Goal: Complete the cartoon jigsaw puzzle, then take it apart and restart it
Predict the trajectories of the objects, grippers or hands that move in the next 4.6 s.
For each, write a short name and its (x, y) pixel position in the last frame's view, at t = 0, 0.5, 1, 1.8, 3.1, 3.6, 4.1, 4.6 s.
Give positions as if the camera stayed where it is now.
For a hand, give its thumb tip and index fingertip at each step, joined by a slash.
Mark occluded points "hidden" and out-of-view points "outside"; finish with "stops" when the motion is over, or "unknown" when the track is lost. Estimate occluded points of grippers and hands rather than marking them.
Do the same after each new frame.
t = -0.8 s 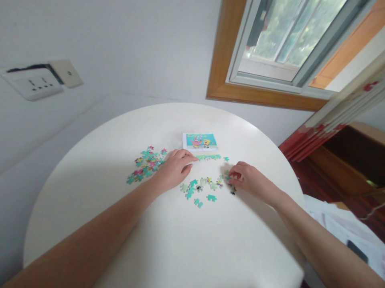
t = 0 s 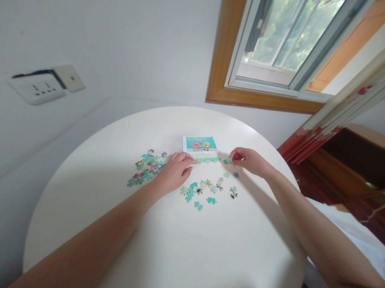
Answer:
teal jigsaw piece: (226, 162) (231, 168) stops
right hand: (234, 164)/(231, 162) (231, 162)/(227, 160) (227, 157)/(223, 157) (230, 156)/(225, 156) (230, 159)/(228, 160) (218, 201)/(210, 202) (203, 211)/(201, 206) (206, 202)/(197, 202)

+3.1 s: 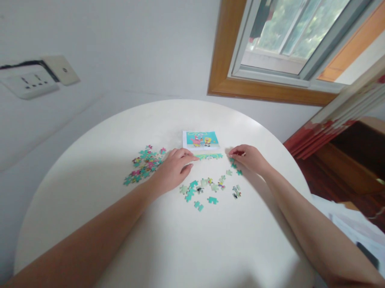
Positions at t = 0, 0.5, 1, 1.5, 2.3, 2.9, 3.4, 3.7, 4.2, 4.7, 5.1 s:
right hand: (233, 155)/(231, 157) (219, 201)/(211, 201) (203, 212)/(201, 207) (206, 203)/(197, 202) (201, 194)/(197, 190) (202, 194)/(197, 193) (203, 192)/(198, 191) (201, 192)/(196, 189) (191, 201)/(191, 189) (197, 188)/(194, 179) (200, 186)/(197, 185)

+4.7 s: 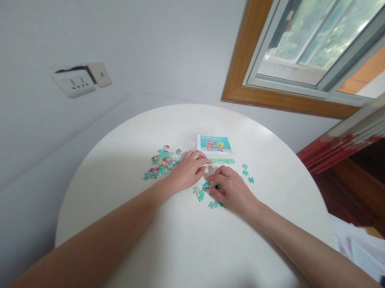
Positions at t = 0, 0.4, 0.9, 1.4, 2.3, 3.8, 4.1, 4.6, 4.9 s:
teal jigsaw piece: (245, 173) (245, 173) (245, 173) (245, 173) (245, 173) (245, 173) (245, 173) (249, 165) (254, 169)
teal-green jigsaw piece: (245, 166) (245, 166) (245, 166) (245, 166) (245, 166) (245, 166) (245, 166) (244, 161) (241, 160)
right hand: (209, 189)/(207, 180) (212, 188)/(210, 187) (235, 167)/(230, 169) (246, 173)/(236, 175) (266, 180)/(259, 182) (252, 174)/(249, 172) (248, 175)/(248, 173) (248, 164)/(243, 162) (244, 158)/(243, 159)

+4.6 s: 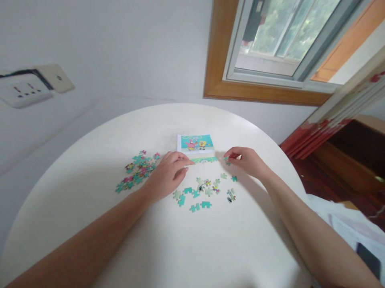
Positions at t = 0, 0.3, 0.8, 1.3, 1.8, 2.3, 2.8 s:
right hand: (230, 161)/(225, 159) (226, 155)/(225, 156) (222, 155)/(221, 158) (223, 155)/(220, 156) (222, 159)/(220, 158) (232, 159)/(231, 159) (234, 170)/(231, 170)

